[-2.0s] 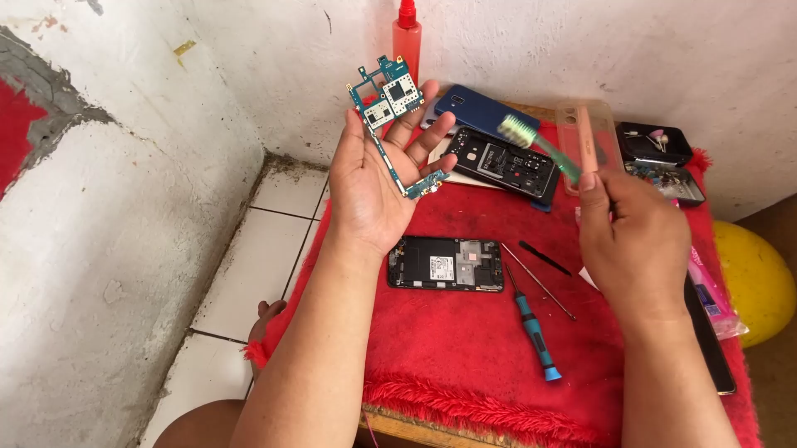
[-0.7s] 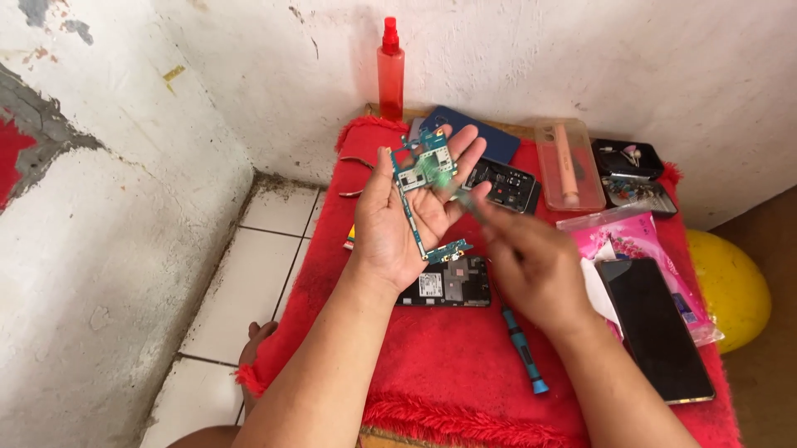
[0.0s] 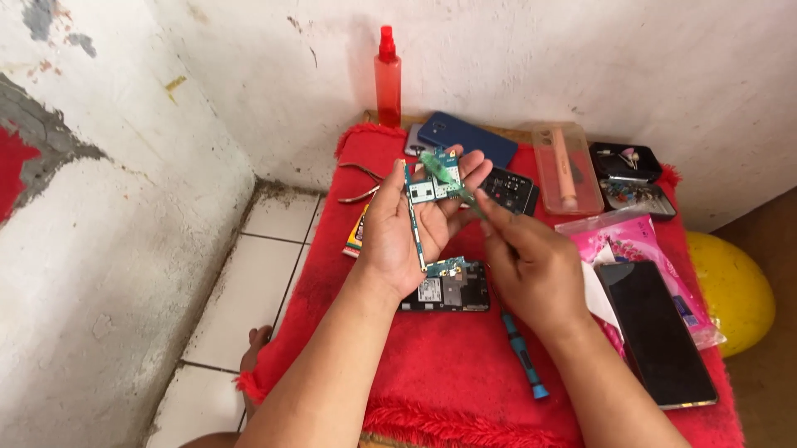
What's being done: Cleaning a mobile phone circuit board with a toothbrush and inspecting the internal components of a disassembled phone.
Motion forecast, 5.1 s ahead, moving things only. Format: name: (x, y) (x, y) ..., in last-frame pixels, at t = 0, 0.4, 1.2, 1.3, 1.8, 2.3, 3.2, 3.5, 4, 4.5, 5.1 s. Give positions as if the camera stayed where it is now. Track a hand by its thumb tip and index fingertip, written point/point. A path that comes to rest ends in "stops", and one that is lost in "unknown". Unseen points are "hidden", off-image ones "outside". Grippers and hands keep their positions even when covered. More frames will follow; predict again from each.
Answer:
teal phone circuit board: (431, 185) (435, 185) (415, 175) (411, 176) (407, 158) (435, 173) (443, 183) (408, 168) (351, 146) (335, 148) (490, 200)
green toothbrush: (474, 205) (467, 213) (465, 213) (480, 208) (459, 225) (489, 198) (487, 196) (445, 239) (442, 235) (426, 252) (567, 195)
left hand: (398, 160)/(456, 147) (404, 158)/(460, 144) (381, 157)/(429, 138) (376, 157)/(425, 137) (372, 152)/(421, 128) (404, 163)/(457, 152) (419, 170)/(461, 165) (382, 162)/(425, 148) (321, 153)/(359, 120) (304, 153)/(340, 121) (479, 197)/(455, 152)
right hand: (491, 234)/(480, 201) (480, 241)/(470, 203) (490, 242)/(469, 207) (496, 235)/(484, 199) (481, 251)/(470, 220) (504, 220)/(500, 187) (500, 219)/(494, 183) (467, 262)/(454, 235) (465, 258)/(451, 227) (446, 276)/(429, 244) (518, 208)/(536, 223)

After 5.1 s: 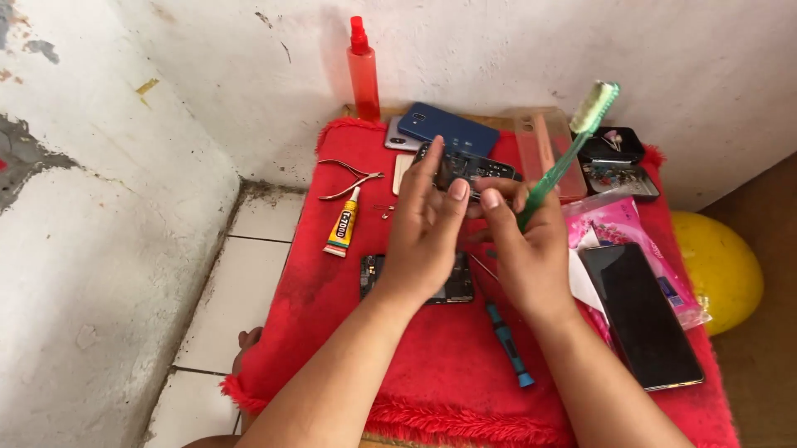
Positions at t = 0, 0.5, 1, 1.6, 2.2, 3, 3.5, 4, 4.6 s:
teal phone circuit board: (471, 189) (471, 187) (415, 201) (406, 209) (380, 208) (393, 211) (388, 206) (380, 204) (369, 199)
green toothbrush: (548, 180) (571, 175) (459, 211) (441, 227) (417, 249) (440, 217) (434, 226) (450, 207) (446, 218)
left hand: (458, 188)/(434, 142) (402, 157)/(445, 129) (380, 162)/(429, 136) (317, 168)/(412, 139) (283, 181)/(361, 129) (313, 158)/(391, 125) (322, 147)/(376, 118) (313, 150)/(362, 118) (311, 141)/(342, 123)
right hand: (499, 197)/(518, 211) (504, 195)/(546, 206) (483, 229)/(469, 196) (456, 237)/(445, 217) (449, 265)/(425, 242) (462, 245)/(444, 222) (456, 249)/(432, 227) (472, 235)/(450, 206) (459, 234)/(445, 217)

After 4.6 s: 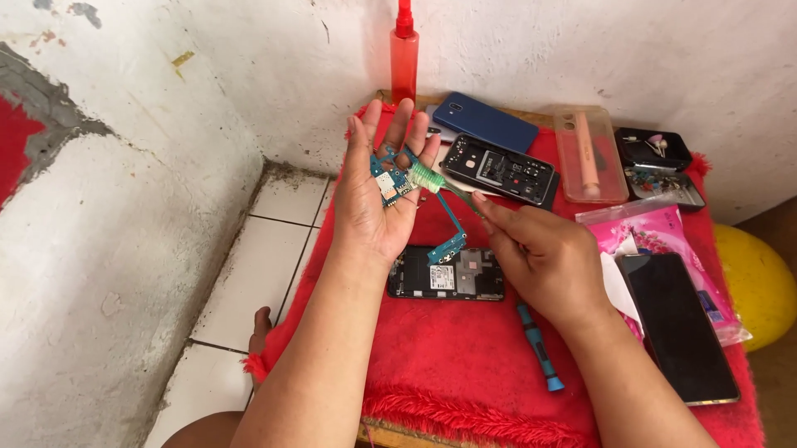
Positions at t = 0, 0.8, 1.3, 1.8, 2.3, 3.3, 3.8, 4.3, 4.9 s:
teal phone circuit board: (397, 183) (396, 173) (418, 128) (346, 118) (349, 115) (443, 135) (496, 201) (449, 177) (446, 177)
green toothbrush: (478, 208) (483, 202) (492, 197) (454, 216) (465, 214) (566, 169) (582, 172) (485, 202) (489, 183)
left hand: (345, 119)/(374, 103) (340, 121)/(357, 94) (364, 145)/(424, 103) (296, 136)/(350, 92) (294, 139)/(358, 95) (368, 132)/(458, 107) (464, 158)/(510, 137) (369, 136)/(452, 109) (368, 140)/(440, 116)
right hand: (490, 225)/(477, 206) (481, 224)/(465, 235) (477, 217)/(470, 219) (471, 243)/(462, 206) (481, 238)/(475, 209) (579, 193)/(544, 224) (514, 208)/(556, 219) (514, 224)/(495, 192) (512, 212)/(499, 179)

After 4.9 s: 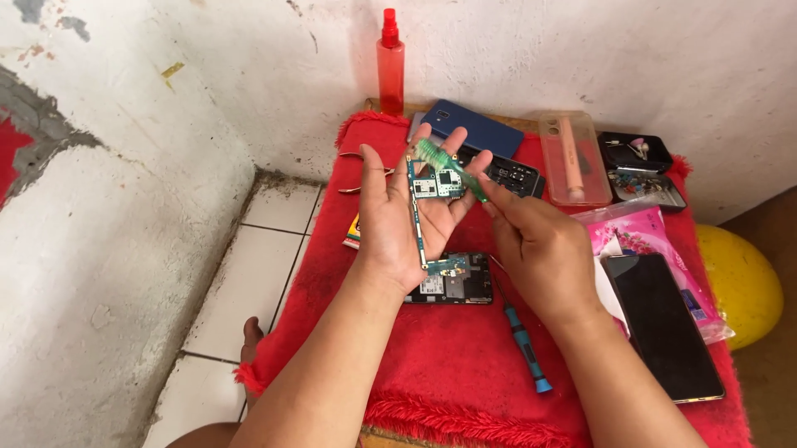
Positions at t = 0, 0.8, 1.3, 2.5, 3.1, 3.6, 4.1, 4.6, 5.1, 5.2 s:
teal phone circuit board: (435, 184) (424, 195) (441, 217) (427, 183) (423, 185) (414, 185) (416, 185) (418, 186) (418, 306) (423, 314)
green toothbrush: (477, 189) (481, 195) (491, 200) (487, 187) (475, 208) (489, 200) (494, 203) (492, 220) (490, 340) (501, 324)
left hand: (357, 150)/(428, 124) (362, 146)/(422, 124) (361, 153)/(428, 141) (379, 155)/(440, 136) (372, 153)/(437, 136) (361, 159)/(423, 135) (362, 157)/(423, 133) (365, 160)/(426, 129) (358, 265)/(437, 238) (363, 277)/(445, 250)
right hand: (500, 217)/(487, 184) (496, 218)/(485, 188) (466, 216)/(468, 226) (503, 208)/(496, 187) (499, 233)/(487, 220) (506, 224)/(498, 205) (511, 227)/(500, 208) (522, 253)/(507, 233) (526, 378)/(509, 349) (539, 368)/(523, 342)

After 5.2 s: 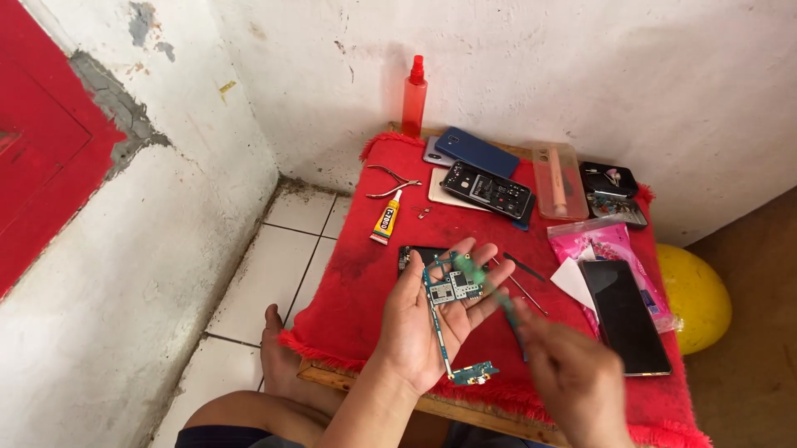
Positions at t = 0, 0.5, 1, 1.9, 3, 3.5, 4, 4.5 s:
teal phone circuit board: (451, 284) (449, 290) (451, 303) (454, 307) (439, 171) (435, 177) (435, 183) (449, 184)
green toothbrush: (506, 305) (481, 340) (479, 330) (491, 375) (514, 193) (487, 214) (497, 211) (479, 232)
left hand: (411, 250)/(470, 239) (407, 251)/(471, 242) (407, 266)/(472, 256) (410, 270)/(473, 261) (396, 144)/(429, 141) (394, 149)/(425, 158) (392, 156)/(428, 169) (424, 165)/(445, 165)
right hand: (532, 340)/(522, 318) (504, 371)/(494, 359) (505, 361)/(489, 330) (513, 408)/(499, 376) (528, 211)/(519, 213) (499, 226)/(494, 239) (508, 226)/(503, 212) (493, 250)/(483, 229)

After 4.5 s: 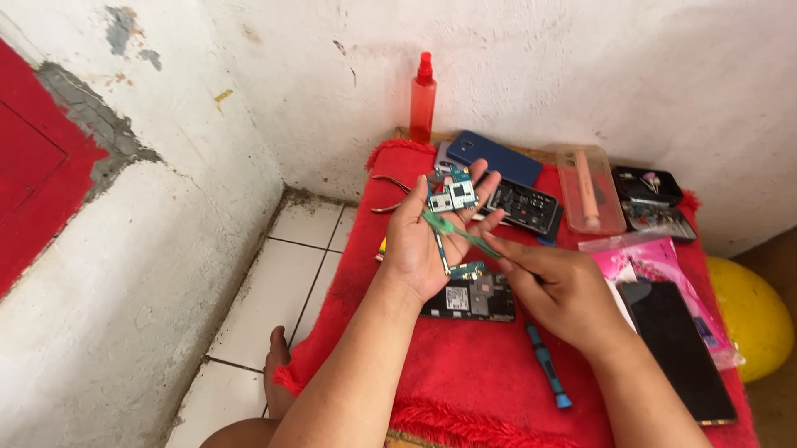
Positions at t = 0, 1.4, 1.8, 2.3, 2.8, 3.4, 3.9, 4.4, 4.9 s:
teal phone circuit board: (450, 194) (453, 174) (389, 155) (374, 157) (422, 157) (410, 153) stops
green toothbrush: (488, 248) (513, 219) (484, 234) (477, 239) (541, 213) (519, 240) (509, 238) stops
left hand: (419, 174)/(444, 173) (408, 182)/(458, 176) (353, 166)/(395, 151) (332, 169)/(385, 151) (403, 164)/(427, 170) (390, 163)/(421, 175) (390, 163)/(418, 180) (388, 163)/(419, 181) (384, 162)/(414, 170)
right hand: (506, 268)/(493, 245) (496, 233)/(491, 254) (497, 256)/(486, 227) (496, 261)/(487, 241) (549, 233)/(553, 228) (528, 252)/(532, 248) (524, 253)/(526, 243) (526, 253)/(528, 227) (531, 256)/(517, 217)

